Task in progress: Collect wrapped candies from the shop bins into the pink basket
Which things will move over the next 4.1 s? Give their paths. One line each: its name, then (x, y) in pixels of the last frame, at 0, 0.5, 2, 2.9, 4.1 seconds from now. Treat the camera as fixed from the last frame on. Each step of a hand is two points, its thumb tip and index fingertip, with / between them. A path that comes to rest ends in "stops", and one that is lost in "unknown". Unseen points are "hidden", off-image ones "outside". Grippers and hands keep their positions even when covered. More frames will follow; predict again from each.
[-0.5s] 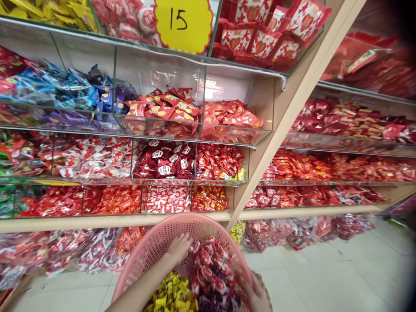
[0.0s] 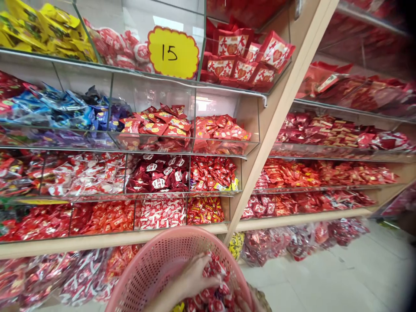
pink plastic basket: hidden (183, 276) (182, 273) (182, 273) (179, 294)
handful of red wrapped candies: hidden hidden (202, 168) (199, 169) (188, 244)
left hand: (213, 273)/(210, 263) (172, 242)/(176, 234) (163, 245)/(167, 230) stops

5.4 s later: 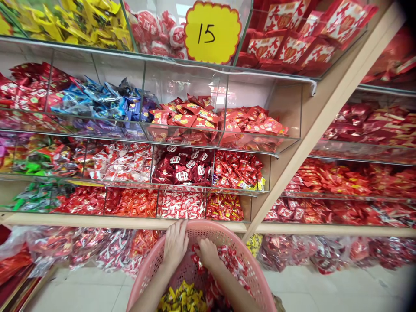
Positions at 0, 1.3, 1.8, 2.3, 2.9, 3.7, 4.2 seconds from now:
pink plastic basket: (200, 281) (200, 281) (202, 274) (198, 250) (198, 250) (196, 254) (200, 257)
left hand: (184, 234)/(188, 220) (185, 227)/(176, 230) (185, 226)/(178, 227) (184, 226)/(178, 222) (183, 226)/(178, 221) (182, 226)/(175, 221) (182, 225)/(175, 220)
right hand: (200, 248)/(198, 243) (257, 272)/(251, 261) (252, 282)/(248, 273) (257, 248)/(259, 233) (224, 175)/(233, 156) (225, 165)/(229, 153) (226, 165)/(227, 156)

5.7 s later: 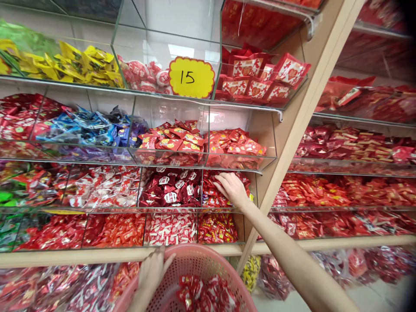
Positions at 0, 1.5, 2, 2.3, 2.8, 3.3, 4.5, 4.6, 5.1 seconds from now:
pink plastic basket: (187, 295) outside stops
handful of red wrapped candies: (224, 189) hidden (192, 273) (194, 272) (193, 271) (191, 273) (197, 273) (197, 273) (194, 281)

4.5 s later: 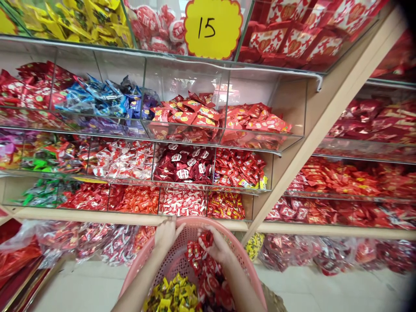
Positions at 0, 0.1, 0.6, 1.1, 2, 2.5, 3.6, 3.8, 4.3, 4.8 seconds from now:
pink plastic basket: (193, 279) (193, 278) (193, 280) (193, 281) (193, 281) (194, 281) (193, 276) (189, 273) (191, 266) (192, 264)
handful of red wrapped candies: (204, 240) (205, 240) (202, 246) (196, 252) (198, 251) (194, 258) (192, 257) (195, 252) stops

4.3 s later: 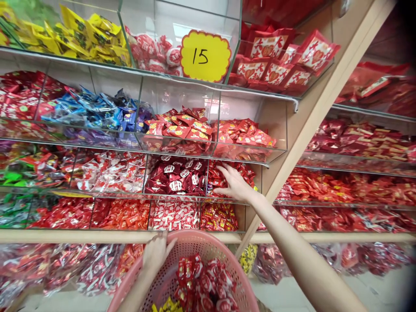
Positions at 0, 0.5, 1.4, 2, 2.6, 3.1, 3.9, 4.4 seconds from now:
right hand: (215, 190)/(216, 167) (215, 176)/(213, 166) (213, 178)/(209, 165) (215, 175)/(210, 164) (215, 174)/(210, 167) (222, 174)/(214, 164) (229, 173)/(224, 163) (230, 174)/(226, 163)

